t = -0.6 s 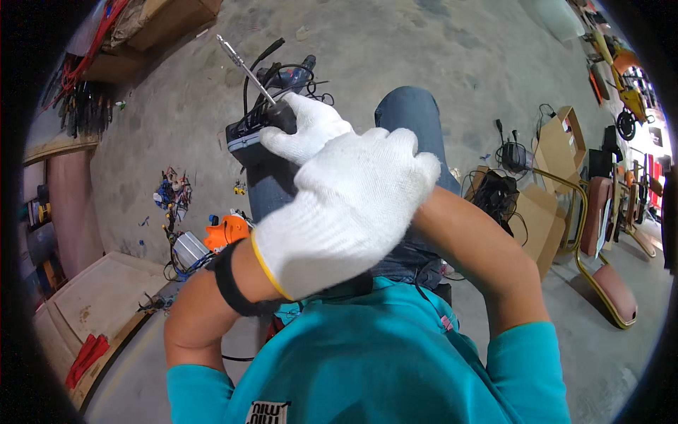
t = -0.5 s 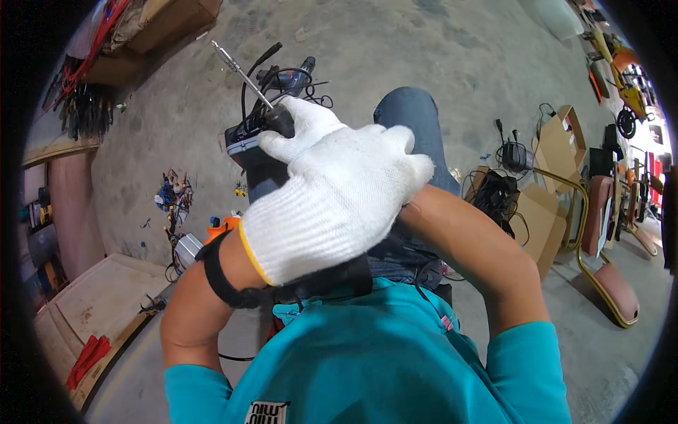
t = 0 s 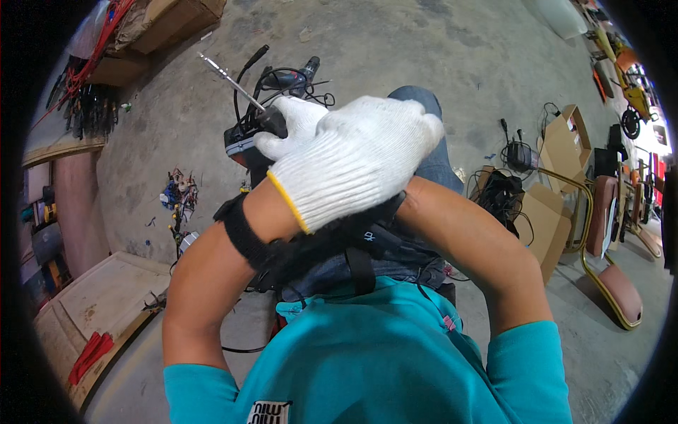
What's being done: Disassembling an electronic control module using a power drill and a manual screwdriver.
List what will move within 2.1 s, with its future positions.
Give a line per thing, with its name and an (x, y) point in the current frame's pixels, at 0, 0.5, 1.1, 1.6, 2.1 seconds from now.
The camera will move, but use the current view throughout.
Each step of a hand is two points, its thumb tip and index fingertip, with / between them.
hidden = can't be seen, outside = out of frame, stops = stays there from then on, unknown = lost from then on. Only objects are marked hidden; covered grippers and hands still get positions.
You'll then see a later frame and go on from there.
black-handled screwdriver: (254, 103) (237, 118) (233, 123) (233, 123) (241, 115)
electronic control module with black cables: (243, 143) (231, 150) stops
left hand: (395, 152)/(404, 149) (398, 149)/(394, 146) (398, 167)/(394, 162) (402, 159)/(397, 156) (398, 193)/(399, 158)
right hand: (255, 144)/(270, 122) (248, 150)/(260, 127) (244, 143)/(255, 121) (255, 155)/(266, 131) (250, 150)/(260, 127)

